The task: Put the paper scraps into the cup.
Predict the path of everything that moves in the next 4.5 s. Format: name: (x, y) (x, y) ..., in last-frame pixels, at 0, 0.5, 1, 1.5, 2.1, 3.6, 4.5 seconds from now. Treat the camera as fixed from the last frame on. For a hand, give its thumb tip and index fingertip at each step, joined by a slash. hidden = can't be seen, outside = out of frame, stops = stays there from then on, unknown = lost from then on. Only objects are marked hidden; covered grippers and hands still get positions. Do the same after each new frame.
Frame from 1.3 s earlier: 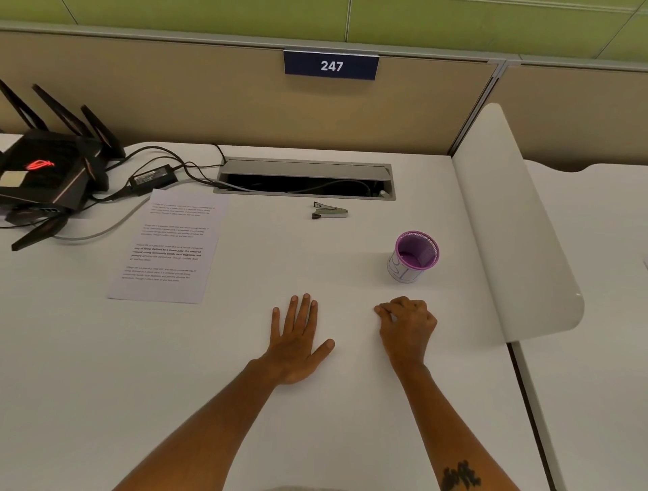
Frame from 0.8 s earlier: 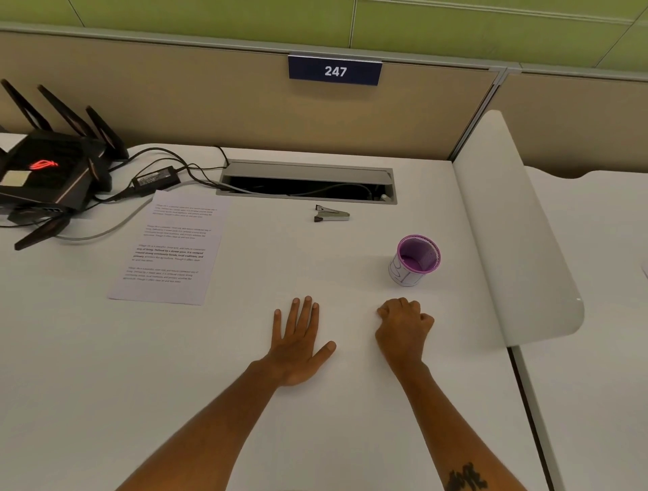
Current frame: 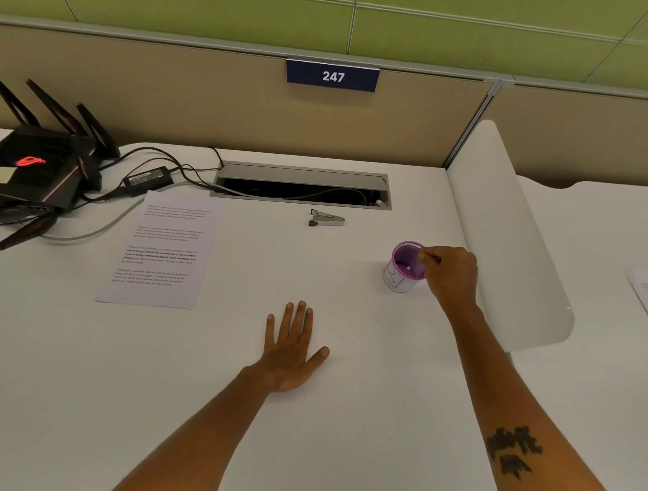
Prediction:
right hand: (428, 257)/(423, 260) (429, 260)/(428, 255) (361, 342)/(385, 324) (371, 326)/(377, 317) (372, 319)/(368, 320) (425, 262)/(423, 253) (373, 316)/(371, 318)

